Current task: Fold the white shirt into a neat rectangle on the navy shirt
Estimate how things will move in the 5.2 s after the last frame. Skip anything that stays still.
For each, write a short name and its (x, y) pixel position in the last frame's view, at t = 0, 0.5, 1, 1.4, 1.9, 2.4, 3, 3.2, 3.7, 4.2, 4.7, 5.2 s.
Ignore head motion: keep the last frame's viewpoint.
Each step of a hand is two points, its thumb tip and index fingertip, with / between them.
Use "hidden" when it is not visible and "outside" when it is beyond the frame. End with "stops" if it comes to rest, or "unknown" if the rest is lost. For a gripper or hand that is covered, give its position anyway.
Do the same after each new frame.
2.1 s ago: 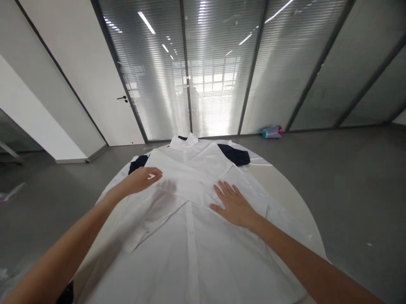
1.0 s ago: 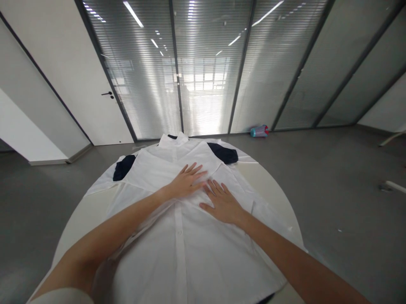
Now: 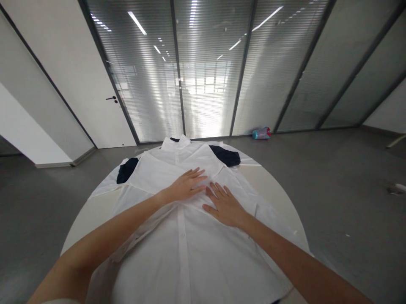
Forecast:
left hand: (202, 187)/(206, 177) (193, 185)/(199, 175) (155, 168)/(150, 161) (189, 175)/(189, 167) (206, 192)/(207, 179) (206, 193)/(207, 179) unknown
right hand: (203, 206)/(207, 189) (203, 207)/(207, 189) (203, 207)/(207, 188) (202, 207)/(207, 188) (202, 208)/(207, 187) (202, 209)/(210, 187) (208, 208)/(217, 188) (223, 209)/(229, 190) (231, 213)/(233, 196) stops

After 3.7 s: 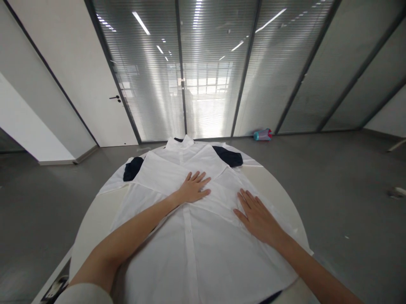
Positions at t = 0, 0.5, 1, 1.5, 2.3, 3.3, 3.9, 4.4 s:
left hand: (210, 192)/(210, 179) (210, 192)/(211, 180) (178, 142)/(171, 137) (172, 145)/(172, 147) (194, 156)/(197, 156) unknown

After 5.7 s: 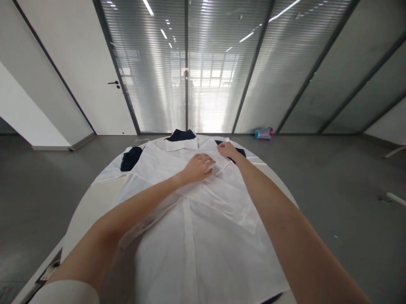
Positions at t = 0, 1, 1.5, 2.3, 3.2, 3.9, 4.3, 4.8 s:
white button-up shirt: (190, 212) (190, 216) (180, 220) (170, 219) (168, 207) (167, 207) stops
left hand: (211, 171)/(215, 166) (270, 253)/(274, 252) (225, 271)/(225, 269) (204, 286)/(199, 282) (196, 284)/(192, 285) (190, 287)/(196, 282) (181, 290)/(178, 289) (179, 294)/(167, 293)

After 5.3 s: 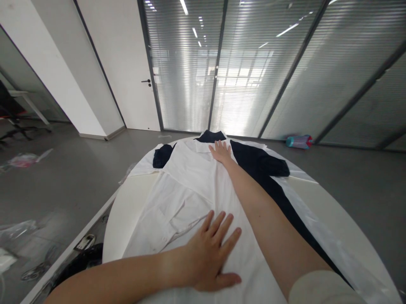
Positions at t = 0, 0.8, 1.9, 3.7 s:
white button-up shirt: (199, 213) (199, 221) (205, 231) (223, 228)
left hand: (244, 285)/(242, 230) (246, 294)/(246, 241) (185, 149)/(182, 148) (212, 158)/(210, 154)
right hand: (210, 146)/(216, 142) (215, 179)/(213, 169) outside outside

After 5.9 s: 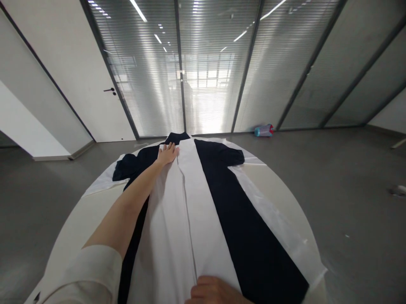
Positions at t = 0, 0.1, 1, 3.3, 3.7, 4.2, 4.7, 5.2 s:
white button-up shirt: (182, 214) (184, 214) (180, 227) (176, 218) (177, 215) (178, 211) (180, 209) (176, 208)
left hand: (178, 149)/(176, 144) (180, 149)/(178, 144) (198, 178)/(203, 169) outside/(246, 281) outside outside outside outside/(234, 298)

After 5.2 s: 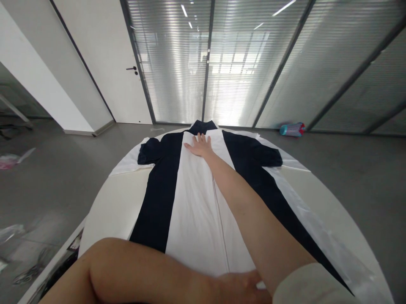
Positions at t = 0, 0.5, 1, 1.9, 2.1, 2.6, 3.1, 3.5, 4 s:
white button-up shirt: (204, 205) (210, 216) (216, 240) (217, 255) (216, 254) (217, 235) (213, 208) (212, 206) (210, 196)
left hand: outside outside outside outside outside (167, 288)/(180, 279) (183, 230)/(176, 232) (183, 233)/(177, 230) unknown
right hand: (184, 142)/(193, 136) (213, 182)/(208, 168) (235, 247)/(220, 233) outside outside/(268, 298) (277, 272)/(268, 275) (257, 233)/(270, 254) (257, 229)/(263, 243) (250, 220)/(252, 230)

